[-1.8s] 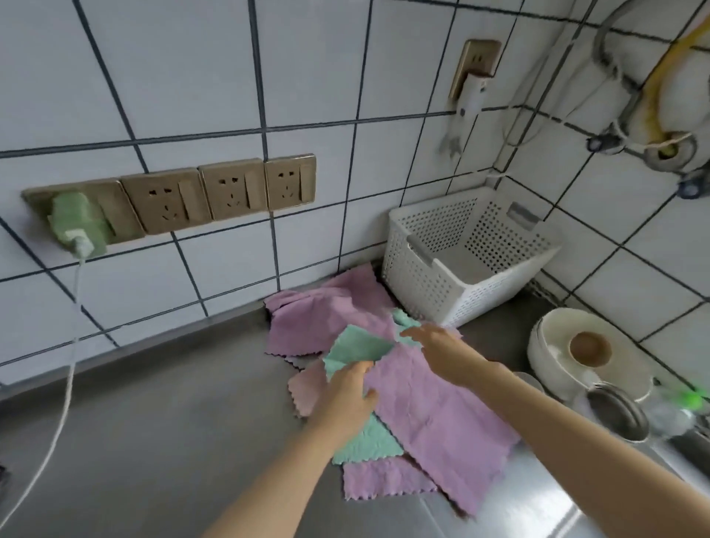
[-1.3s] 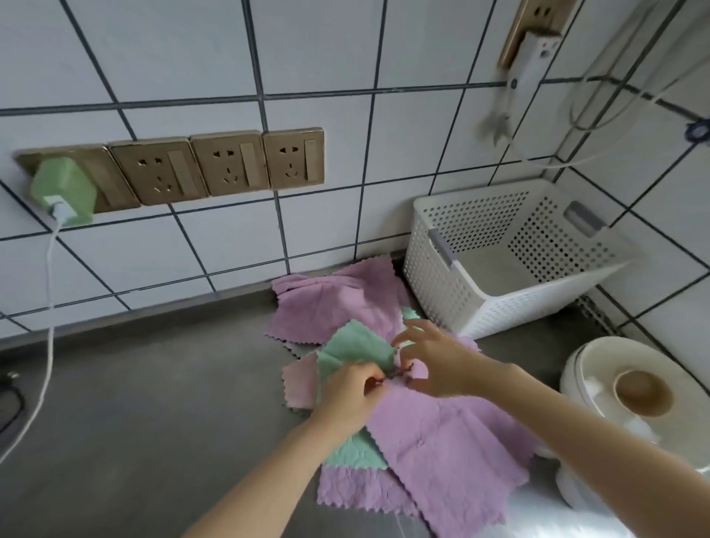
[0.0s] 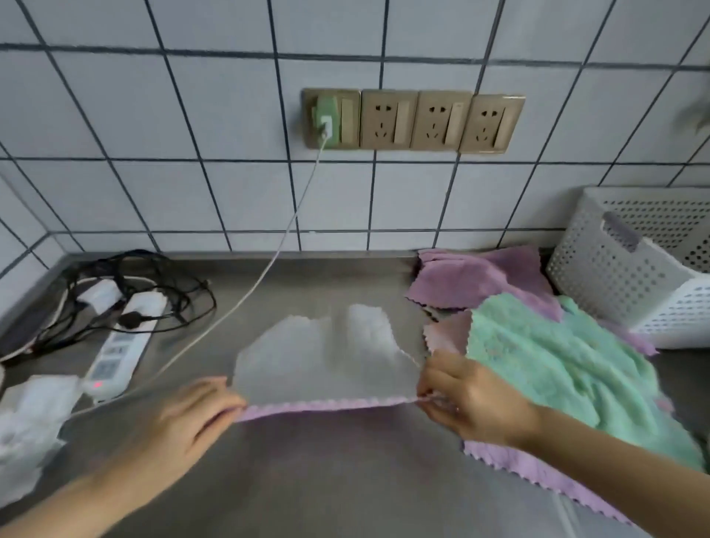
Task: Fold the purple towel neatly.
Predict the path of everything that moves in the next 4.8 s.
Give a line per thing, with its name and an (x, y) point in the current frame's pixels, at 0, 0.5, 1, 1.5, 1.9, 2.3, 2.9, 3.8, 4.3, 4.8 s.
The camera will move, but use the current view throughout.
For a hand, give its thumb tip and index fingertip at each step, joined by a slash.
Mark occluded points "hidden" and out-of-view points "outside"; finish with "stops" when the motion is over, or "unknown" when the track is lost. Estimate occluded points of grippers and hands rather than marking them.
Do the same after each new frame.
purple towel with gray back: (327, 364) (328, 455) outside (333, 488) (332, 476) (339, 474) (332, 487) outside (307, 495) (307, 490)
left hand: (242, 409)/(244, 411) (250, 485)/(279, 461) outside (243, 446)/(233, 450) (249, 429)/(225, 449) (247, 451)/(236, 425) outside/(300, 517) outside (267, 509)/(271, 527) (274, 508)/(265, 510)
right hand: (423, 400)/(428, 399) (423, 463)/(413, 454) outside (424, 428)/(429, 440) (428, 423)/(434, 442) (456, 437)/(448, 418) outside/(405, 531) outside/(394, 534) (350, 485)/(365, 506) (347, 457)/(358, 476)

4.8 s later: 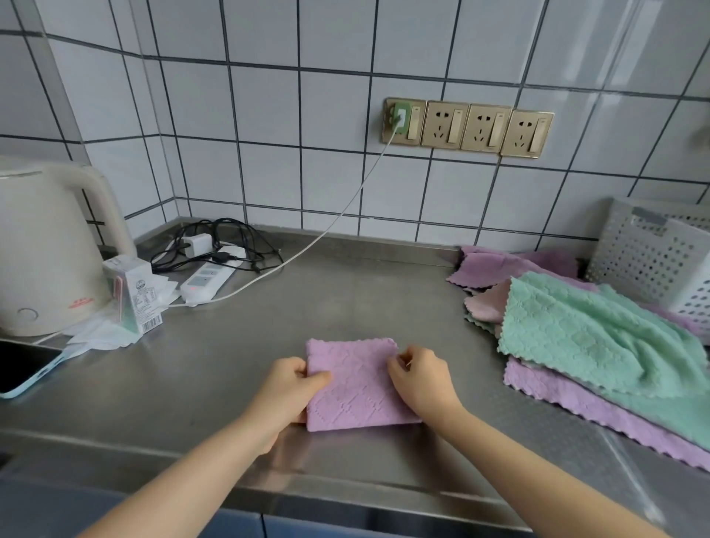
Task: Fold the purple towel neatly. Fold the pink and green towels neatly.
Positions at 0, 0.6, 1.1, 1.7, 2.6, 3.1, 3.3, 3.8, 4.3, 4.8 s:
purple towel with gray back: (355, 384) (351, 390) (355, 387) (294, 316) (286, 313) stops
green and pink towel: (599, 335) (599, 335) (599, 335) (599, 335) (599, 335) (599, 335) (587, 328) (576, 273) (491, 319) (415, 423)
left hand: (329, 377)/(319, 384) (324, 399)/(325, 365) (323, 367)/(304, 323) (265, 299)/(260, 289) (377, 315)/(384, 306) (557, 369)/(556, 352) (552, 361)/(550, 349) (525, 269)/(535, 278) (472, 224)/(444, 217) (343, 323)/(320, 330)
right hand: (395, 356)/(402, 376) (395, 368)/(390, 344) (407, 382)/(411, 404) (336, 300)/(341, 295) (480, 343)/(469, 334) (700, 452)/(677, 411) (683, 419)/(673, 396) (678, 237)/(669, 233) outside/(658, 262) (524, 343)/(555, 352)

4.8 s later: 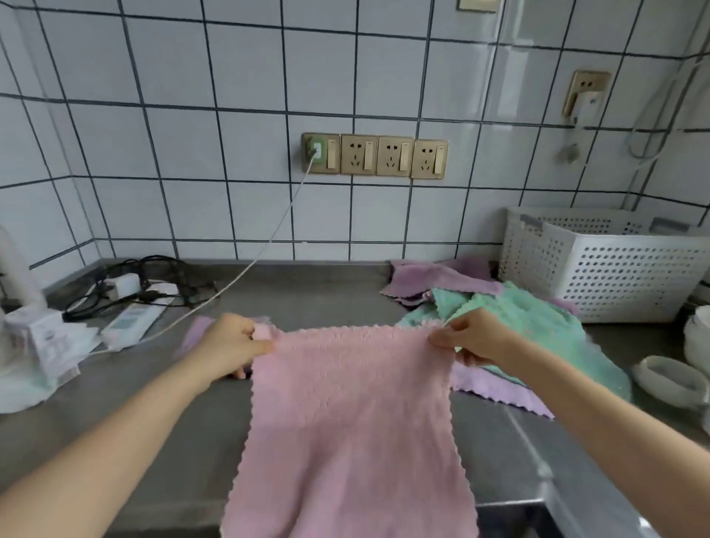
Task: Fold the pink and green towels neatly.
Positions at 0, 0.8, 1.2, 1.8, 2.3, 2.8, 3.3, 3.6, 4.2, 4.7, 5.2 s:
green and pink towel: (351, 433) (349, 426) (343, 435) (352, 455) (353, 424) (353, 419) (350, 421) (349, 428) (343, 440) (323, 462) (318, 446)
left hand: (272, 348)/(250, 358) (327, 468)/(345, 427) outside/(331, 459) (255, 490)/(249, 495) (272, 392)/(243, 400) (271, 386)/(253, 391) (346, 508)/(357, 437) (285, 522)/(297, 443) (409, 512)/(435, 488) (295, 518)/(330, 491) (296, 427)/(283, 448)
right hand: (432, 342)/(455, 347) (407, 430)/(392, 428) (414, 531)/(387, 464) (483, 477)/(528, 491) (437, 385)/(447, 406) (433, 383)/(443, 398) (391, 483)/(368, 443) (447, 476)/(422, 455) (413, 518)/(392, 503) (383, 510)/(347, 461) (360, 450)/(385, 480)

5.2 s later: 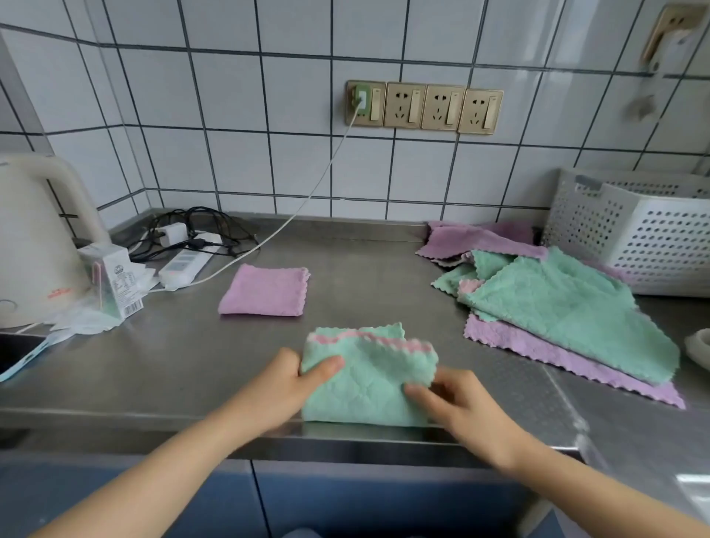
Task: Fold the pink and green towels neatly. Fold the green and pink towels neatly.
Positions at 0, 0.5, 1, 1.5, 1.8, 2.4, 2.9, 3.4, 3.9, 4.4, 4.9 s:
green and pink towel: (367, 377) (361, 363) (363, 363) (358, 366) (357, 363) (282, 265) (265, 280) (264, 284) (272, 285) stops
green and pink towel: (571, 314) (571, 314) (571, 314) (571, 314) (571, 314) (571, 314) (571, 314) (571, 314) (571, 314) (571, 314) (542, 321)
left hand: (347, 357)/(331, 379) (325, 330)/(318, 347) (324, 330)/(305, 308) (334, 368)/(324, 331) (340, 351)/(323, 310) (256, 259)/(240, 234) (238, 274)/(238, 262) (232, 275)/(236, 263) (357, 283)/(369, 278) (485, 302)/(482, 282) (493, 301)/(489, 276)
right hand: (404, 386)/(428, 414) (397, 340)/(403, 362) (402, 336)/(411, 351) (388, 370)/(384, 332) (388, 368)/(390, 330) (322, 270)/(317, 245) (302, 280)/(294, 268) (302, 283)/(303, 277) (438, 299)/(430, 288) (556, 297)/(544, 274) (527, 286)/(522, 281)

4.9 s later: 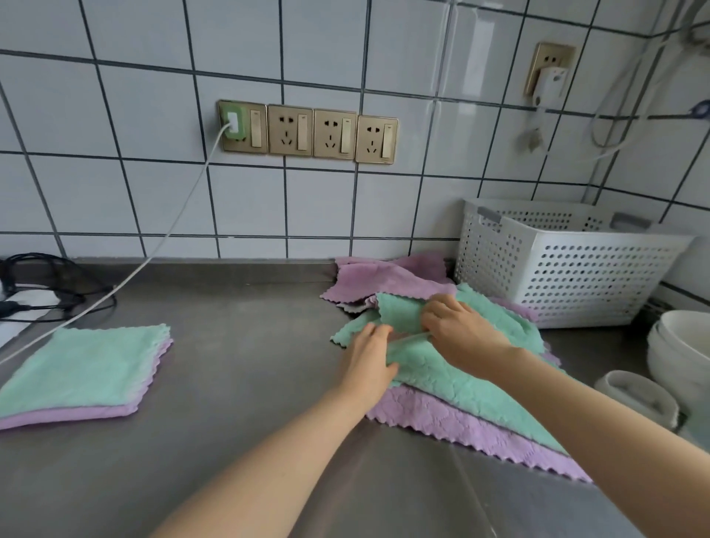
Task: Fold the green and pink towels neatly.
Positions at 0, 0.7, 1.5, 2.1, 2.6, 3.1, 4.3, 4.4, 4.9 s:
green and pink towel: (460, 366) (389, 394) (256, 427) (253, 485) (258, 502) (247, 478) (228, 474) (231, 472) (201, 474)
left hand: (396, 359)/(391, 327) (286, 384)/(303, 360) outside/(102, 518) outside outside/(81, 531) outside/(61, 529) outside outside outside/(258, 532)
right hand: (433, 338)/(428, 331) (430, 297)/(441, 309) (364, 507)/(344, 508) outside (368, 496)/(376, 503) (329, 418)/(336, 426) outside/(250, 533) outside/(285, 519) outside

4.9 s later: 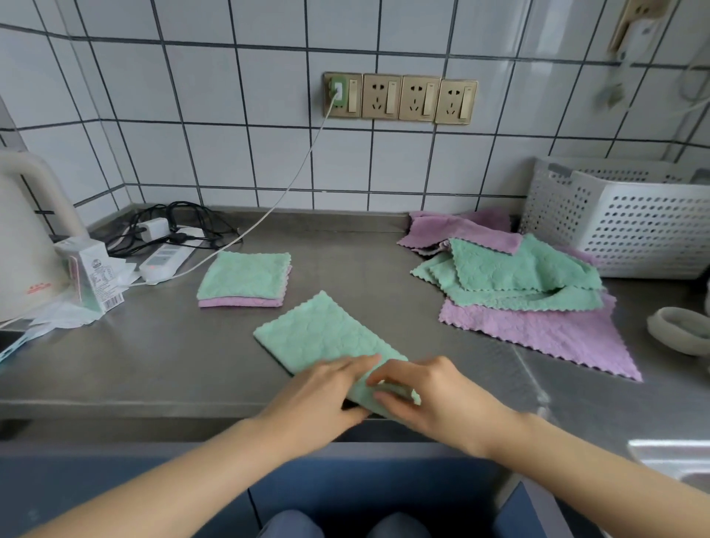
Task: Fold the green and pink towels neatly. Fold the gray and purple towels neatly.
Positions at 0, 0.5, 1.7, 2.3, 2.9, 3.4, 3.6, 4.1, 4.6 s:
green and pink towel: (330, 346) (339, 364) (324, 347) (320, 349) (308, 320) (247, 268) (250, 272) (251, 277) (232, 274)
left hand: (373, 403)/(388, 359) (327, 402)/(350, 387) (282, 332)/(268, 321) (296, 342)/(282, 310) (272, 300)/(243, 257) (212, 260)/(214, 238) (212, 267)/(219, 250) (215, 266)/(223, 253) (295, 241)/(311, 233)
right hand: (376, 392)/(370, 386) (402, 394)/(359, 366) (367, 326)/(370, 329) (337, 337)/(355, 304) (326, 309)/(346, 281) (273, 249)/(275, 237) (276, 257)/(276, 247) (276, 262)/(279, 254) (378, 273)/(376, 264)

